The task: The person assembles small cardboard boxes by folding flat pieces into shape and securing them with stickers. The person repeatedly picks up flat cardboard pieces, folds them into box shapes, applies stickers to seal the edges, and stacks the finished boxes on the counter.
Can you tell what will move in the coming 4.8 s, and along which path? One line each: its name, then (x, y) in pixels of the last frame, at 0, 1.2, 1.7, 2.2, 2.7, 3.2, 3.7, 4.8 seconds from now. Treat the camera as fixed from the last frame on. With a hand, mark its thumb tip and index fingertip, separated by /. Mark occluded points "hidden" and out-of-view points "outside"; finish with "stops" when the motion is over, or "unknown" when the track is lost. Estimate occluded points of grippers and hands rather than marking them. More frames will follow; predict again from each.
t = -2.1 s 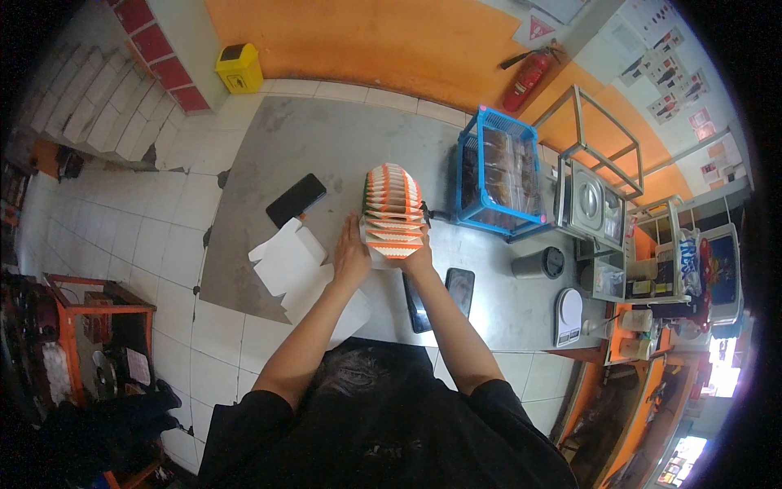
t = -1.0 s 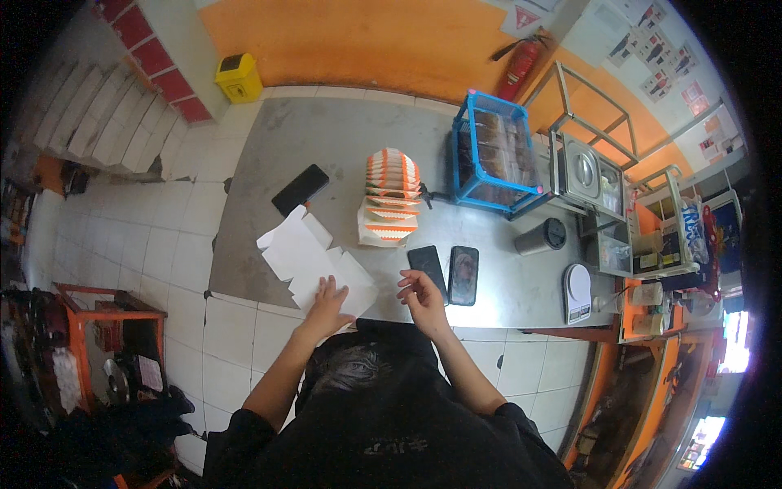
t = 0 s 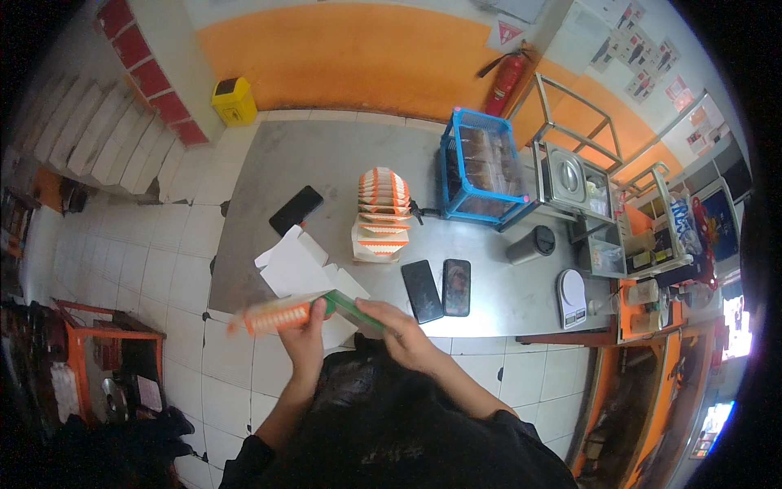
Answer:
printed cardboard burger box: (312, 312) (321, 340) (381, 299) (375, 277) (327, 316) (324, 301) (349, 299) (339, 295)
left hand: (323, 304)/(318, 296) (378, 340)/(371, 319) (384, 337)/(381, 312) (384, 326)/(383, 316) (372, 313)/(369, 303) (367, 314)/(370, 301) (374, 339)/(377, 318) (368, 318)/(365, 308)
right hand: (379, 333)/(359, 304) (381, 333)/(380, 311) (400, 307)/(403, 281) (402, 298)/(398, 291) (387, 313)/(386, 312) (382, 326)/(382, 319) (399, 311)/(409, 302) (384, 323)/(382, 313)

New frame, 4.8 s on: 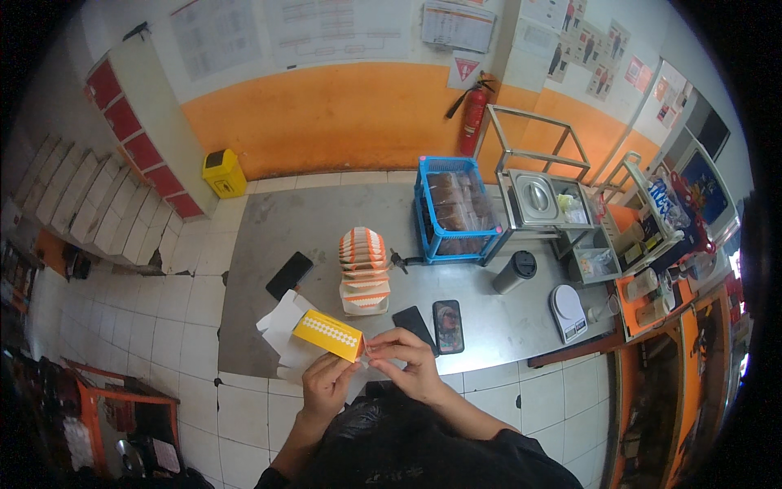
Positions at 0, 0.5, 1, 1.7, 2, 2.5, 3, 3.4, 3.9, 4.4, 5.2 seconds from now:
printed cardboard burger box: (330, 346) (329, 353) (343, 357) (320, 335) (331, 344) (336, 349) (337, 367) (349, 356) (334, 346) (333, 346) (315, 342)
left hand: (358, 363)/(354, 355) (352, 359)/(342, 338) (372, 365)/(358, 337) (355, 357)/(357, 352) (356, 354)/(354, 348) (365, 363)/(363, 352) (361, 365)/(354, 348) (395, 392)/(378, 355) (348, 354)/(350, 349) (332, 348)/(336, 340) (362, 365)/(349, 348)
right hand: (373, 366)/(369, 357) (365, 377)/(361, 364) (379, 347)/(370, 327) (380, 342)/(372, 328) (377, 348)/(375, 341) (372, 357)/(370, 351) (370, 368)/(362, 363) (380, 362)/(390, 353) (371, 393)/(363, 342) (370, 383)/(359, 370) (375, 364)/(369, 356)

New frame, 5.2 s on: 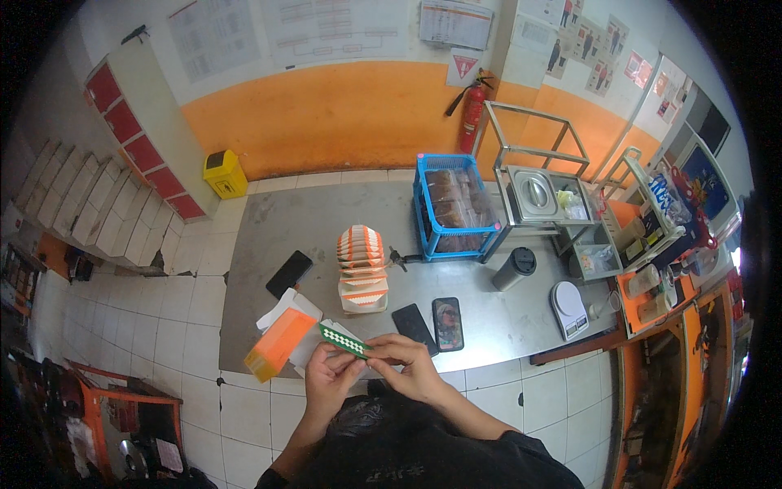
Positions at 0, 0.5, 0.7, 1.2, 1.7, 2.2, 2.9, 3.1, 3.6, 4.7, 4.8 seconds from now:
printed cardboard burger box: (313, 340) (311, 333) (312, 338) (311, 331) (312, 336) (310, 340) (305, 345) (309, 343) (336, 316) (322, 355) (323, 357)
left hand: (360, 362)/(347, 346) (356, 360)/(344, 347) (355, 359)/(345, 347) (358, 361)/(347, 353) (361, 363)/(350, 357) (364, 368)/(350, 364) (356, 363)/(348, 357) (358, 364)/(351, 348) (363, 378)/(361, 359) (346, 366)/(342, 355) (347, 366)/(343, 353)
right hand: (373, 362)/(367, 354) (372, 362)/(366, 357) (372, 367)/(366, 362) (371, 364)/(366, 360) (372, 370)/(376, 364) (369, 368)/(377, 364) (367, 370)/(366, 364) (367, 361)/(366, 352) (376, 350)/(375, 327) (365, 376)/(359, 365) (364, 378)/(360, 366)

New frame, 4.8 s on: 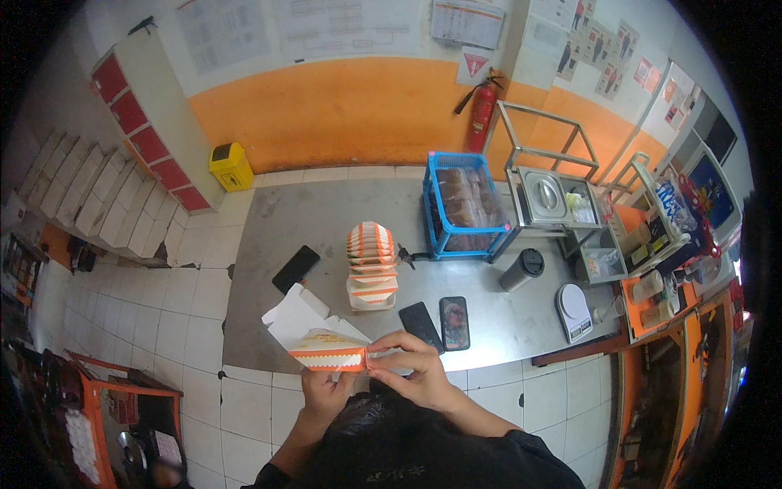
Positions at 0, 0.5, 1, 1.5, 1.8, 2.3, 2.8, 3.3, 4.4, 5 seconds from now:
printed cardboard burger box: (332, 355) (375, 367) (388, 371) (385, 347) (399, 338) (384, 290) (378, 292) stops
printed cardboard burger box: (301, 318) (301, 318) (301, 318) (301, 318) (301, 318) (301, 318) (301, 318) (315, 329) (315, 339) (317, 369)
left hand: (355, 364)/(352, 351) (374, 365)/(383, 357) (364, 353)/(362, 348) (365, 340)/(365, 339) (347, 306)/(338, 292) (354, 311)/(350, 290) (369, 298)/(350, 275) (366, 381)/(344, 343) (316, 341)/(320, 335) (352, 358)/(345, 347)
right hand: (374, 377)/(370, 364) (385, 363)/(375, 334) (396, 355)/(390, 348) (404, 338)/(400, 331) (413, 333)/(413, 328) (389, 286)/(395, 272) (383, 288)/(397, 260) (426, 331)/(431, 313) (379, 365)/(355, 342) (374, 369)/(378, 351)

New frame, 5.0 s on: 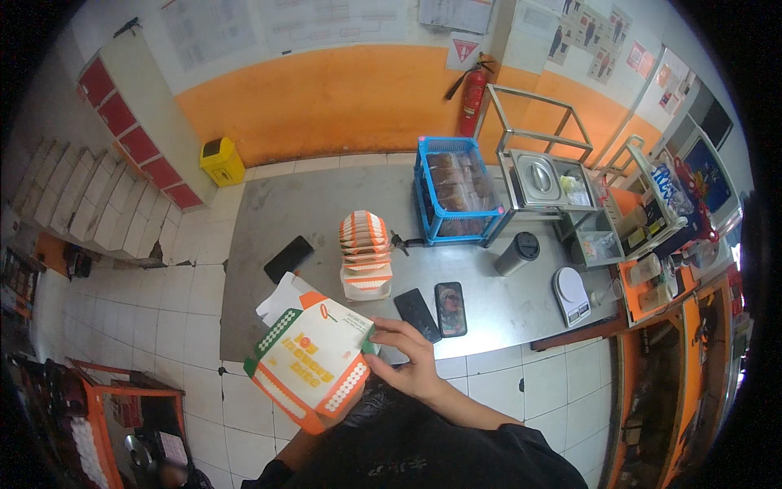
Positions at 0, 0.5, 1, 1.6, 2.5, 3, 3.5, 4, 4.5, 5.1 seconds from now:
printed cardboard burger box: (310, 361) (315, 365) (314, 377) (336, 364) (306, 362) (333, 315) (324, 333) (328, 340) (328, 343) (332, 336)
left hand: (347, 348)/(340, 337) (353, 353)/(347, 341) (364, 366)/(359, 355) (369, 363)/(360, 346) (363, 356)/(355, 336) (370, 363)/(366, 346) (345, 344)/(337, 335) (355, 351)/(348, 344) (356, 351)/(344, 328) (372, 349)/(371, 337)
right hand: (369, 358)/(372, 339) (374, 349)/(368, 341) (369, 361)/(366, 341) (382, 340)/(381, 332) (370, 358)/(365, 351) (384, 333)/(400, 323) (370, 350)/(363, 326) (370, 351)/(363, 341) (366, 354)/(360, 333) (388, 317)/(382, 304)

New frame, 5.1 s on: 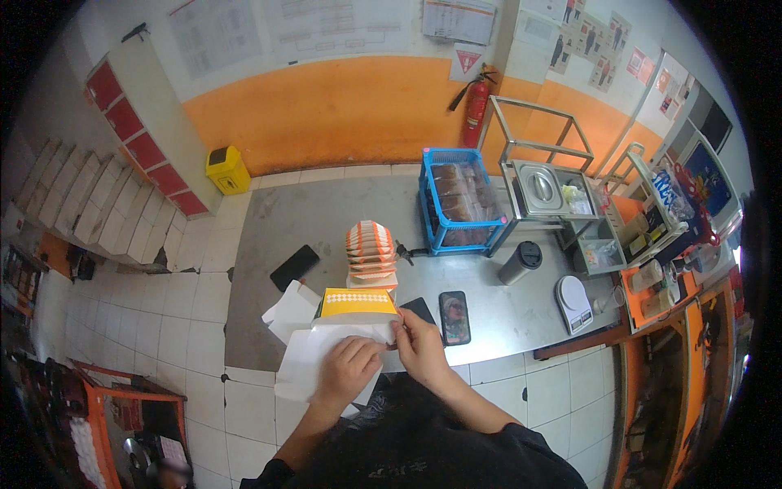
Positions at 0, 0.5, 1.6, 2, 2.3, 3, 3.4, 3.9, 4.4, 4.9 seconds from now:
printed cardboard burger box: (338, 342) (340, 346) (358, 348) (337, 344) (342, 339) (322, 339) (320, 335) (316, 337) (309, 341) (308, 342)
left hand: (377, 356)/(377, 344) (364, 346)/(360, 332) (387, 376)/(387, 367) (345, 341)/(352, 342) (335, 335)/(344, 335) (357, 350)/(350, 335) (371, 362)/(359, 340) (365, 356)/(354, 342) (363, 361)/(355, 352) (363, 364)/(353, 359)
right hand: (393, 325)/(387, 312) (377, 347)/(376, 337) (386, 352)/(401, 347) (373, 398)/(367, 343) (375, 380)/(361, 366) (382, 360)/(383, 347) (381, 358)/(379, 347) (384, 352)/(378, 347) (380, 362)/(374, 357) (377, 366)/(376, 355)

